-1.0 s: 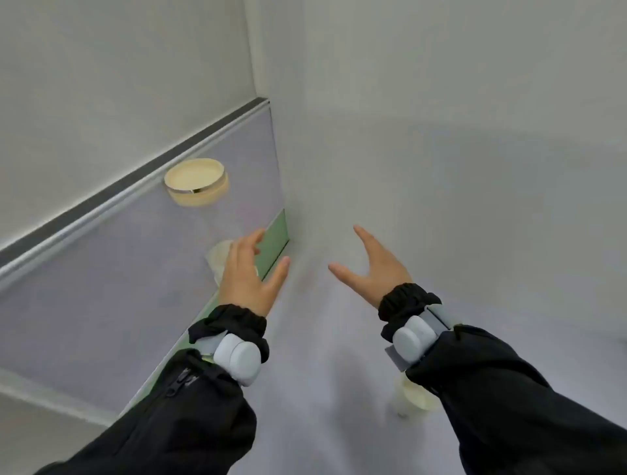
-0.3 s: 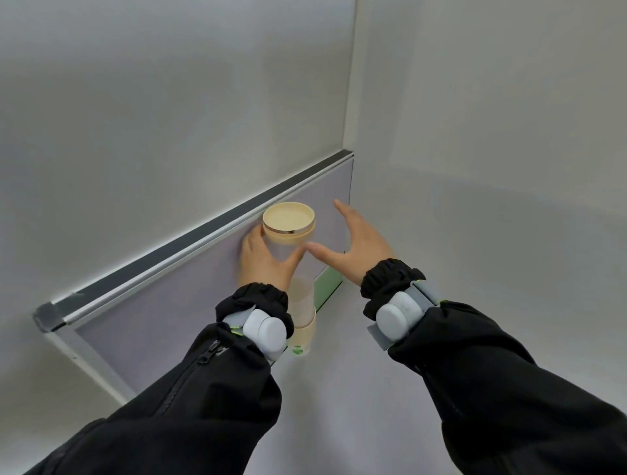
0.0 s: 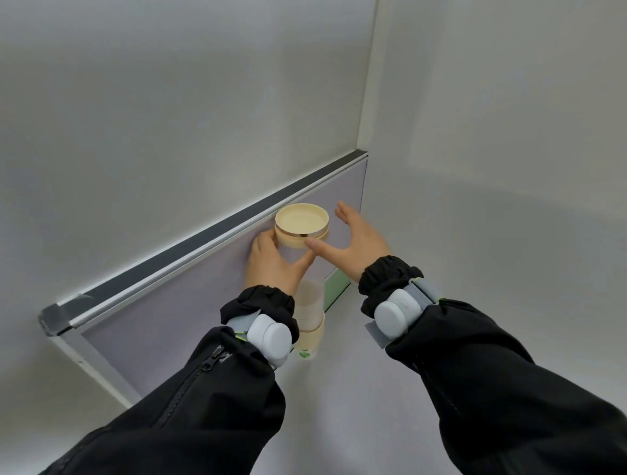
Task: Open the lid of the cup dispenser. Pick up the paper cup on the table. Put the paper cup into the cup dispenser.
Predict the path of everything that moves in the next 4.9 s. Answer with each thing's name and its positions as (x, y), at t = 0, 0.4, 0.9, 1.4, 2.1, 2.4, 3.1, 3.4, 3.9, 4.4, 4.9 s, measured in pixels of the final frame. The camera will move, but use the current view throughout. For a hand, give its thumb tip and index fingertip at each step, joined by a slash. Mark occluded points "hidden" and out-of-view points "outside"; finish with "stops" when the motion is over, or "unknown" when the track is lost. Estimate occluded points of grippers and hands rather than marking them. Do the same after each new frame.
round beige hinged dispenser lid: (302, 219) (302, 219) (312, 192) (321, 190) (321, 185) stops
stack of white paper cups with green logo: outside outside outside outside outside outside outside outside (489, 474) (430, 365) (353, 232)
left hand: (316, 244)/(281, 231) (317, 248)/(281, 233) (315, 251)/(281, 234) (316, 252)/(281, 234) (394, 363)/(377, 316) outside/(458, 396) outside/(473, 460) outside/(486, 474) outside/(490, 450) (439, 399)/(428, 346) (360, 248)/(332, 202)
right hand: (305, 240)/(336, 198) (296, 233)/(323, 196) (325, 170)/(327, 217) (338, 166)/(332, 206) (440, 346)/(435, 319) (506, 456)/(530, 422) outside outside outside/(523, 474) (440, 399)/(465, 355) (364, 251)/(386, 200)

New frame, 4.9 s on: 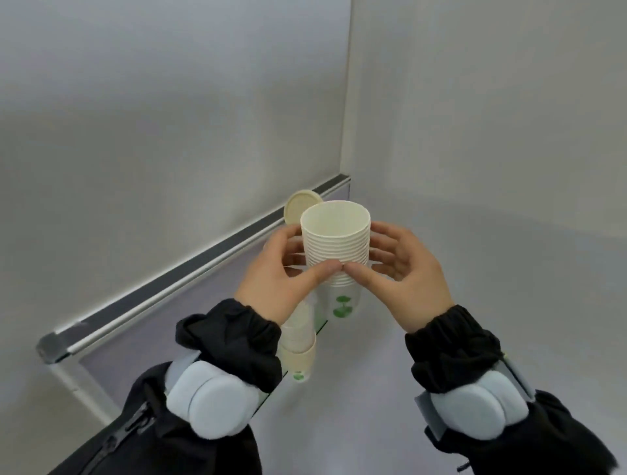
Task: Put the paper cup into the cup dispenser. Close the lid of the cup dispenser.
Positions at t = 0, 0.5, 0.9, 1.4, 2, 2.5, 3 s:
round beige hinged dispenser lid: (302, 207) (302, 207) (302, 207) (302, 207) (302, 207) (302, 219) (289, 245)
stack of white paper cups with green logo: (337, 255) (291, 197) (293, 239) (293, 263) (296, 308) stops
left hand: (344, 269)/(317, 229) (296, 193)/(274, 167) (296, 238)/(274, 214) (299, 258)/(272, 231) (306, 268)/(281, 243) (305, 269)/(282, 246) (308, 268)/(276, 242)
right hand: (347, 272)/(365, 226) (297, 199)/(313, 165) (295, 243)/(309, 213) (294, 259)/(307, 227) (335, 208)/(339, 196) (313, 213)/(307, 215) (296, 263)/(289, 256)

